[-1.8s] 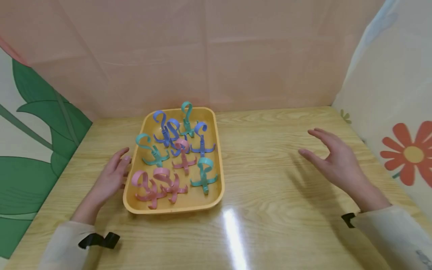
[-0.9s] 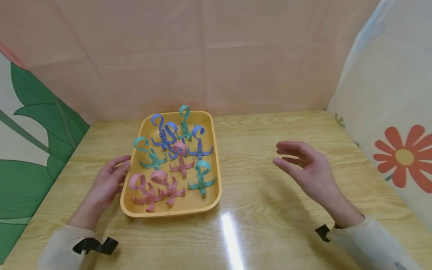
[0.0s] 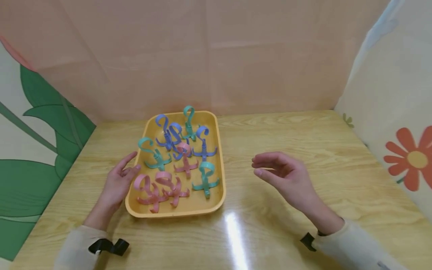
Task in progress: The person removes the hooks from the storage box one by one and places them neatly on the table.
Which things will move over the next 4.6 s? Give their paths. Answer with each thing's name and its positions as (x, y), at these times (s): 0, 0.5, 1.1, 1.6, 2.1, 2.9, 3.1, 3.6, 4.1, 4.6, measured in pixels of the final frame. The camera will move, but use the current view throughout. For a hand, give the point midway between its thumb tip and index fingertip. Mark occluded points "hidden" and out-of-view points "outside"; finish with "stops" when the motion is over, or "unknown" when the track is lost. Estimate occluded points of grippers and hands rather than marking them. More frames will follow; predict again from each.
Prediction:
green plastic hook: (206, 180) (206, 180) (206, 180) (206, 180) (206, 180) (214, 161) (220, 153) (234, 136) (240, 128) (244, 125)
right hand: (265, 166) (249, 168) (228, 166) (221, 167) (218, 170) (231, 151) (237, 143) (252, 123) (255, 115) (257, 112)

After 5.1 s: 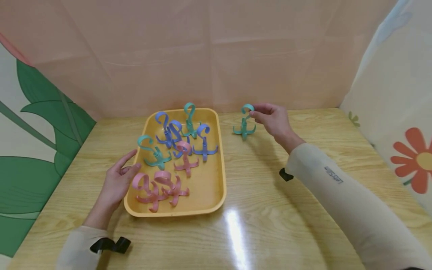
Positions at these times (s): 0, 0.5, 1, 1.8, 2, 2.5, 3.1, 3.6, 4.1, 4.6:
right hand: (258, 110) (258, 109) (259, 108) (261, 103) (254, 108) (230, 132) (196, 166) (175, 176) (171, 177) (169, 177)

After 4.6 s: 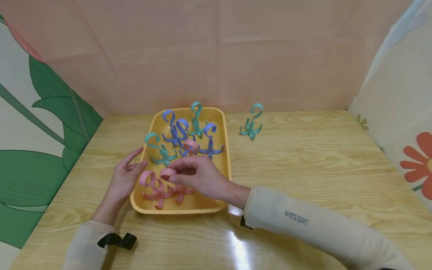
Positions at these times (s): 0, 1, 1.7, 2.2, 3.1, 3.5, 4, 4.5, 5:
pink plastic hook: (177, 186) (179, 184) (194, 170) (214, 158) (260, 145) (277, 138) (284, 130) (283, 124) (278, 122)
right hand: (175, 175) (179, 172) (200, 158) (223, 145) (275, 131) (292, 123) (298, 115) (296, 108) (290, 107)

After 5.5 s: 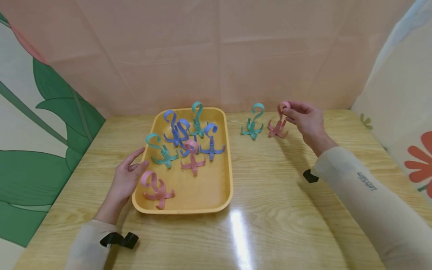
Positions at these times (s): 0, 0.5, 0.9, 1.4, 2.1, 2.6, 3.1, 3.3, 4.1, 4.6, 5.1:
right hand: (292, 106) (293, 105) (299, 105) (296, 106) (258, 129) (227, 149) (201, 164) (192, 168) (161, 172) (153, 171) (154, 173)

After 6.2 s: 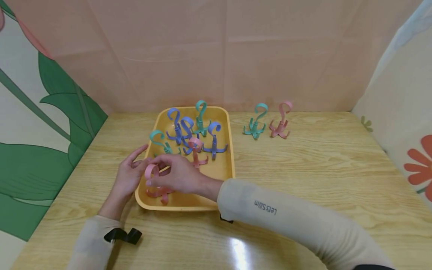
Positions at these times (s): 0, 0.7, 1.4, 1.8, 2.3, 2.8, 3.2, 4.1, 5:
pink plastic hook: (159, 186) (164, 182) (189, 170) (210, 159) (241, 149) (265, 148) (282, 148) (306, 139) (310, 127)
right hand: (155, 175) (162, 170) (188, 157) (213, 145) (249, 133) (276, 133) (297, 132) (320, 123) (325, 111)

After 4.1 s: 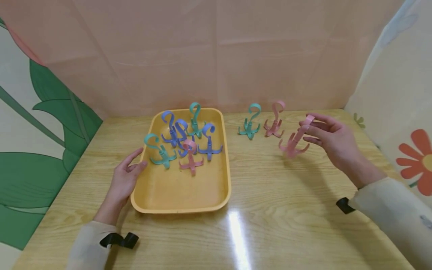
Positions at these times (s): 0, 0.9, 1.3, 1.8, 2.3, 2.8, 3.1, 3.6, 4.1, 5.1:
pink plastic hook: (298, 137) (302, 125) (303, 122) stops
right hand: (312, 122) (317, 110) (316, 107) (316, 107) (316, 106) (320, 102) (320, 103) (293, 117) (265, 134) (220, 149)

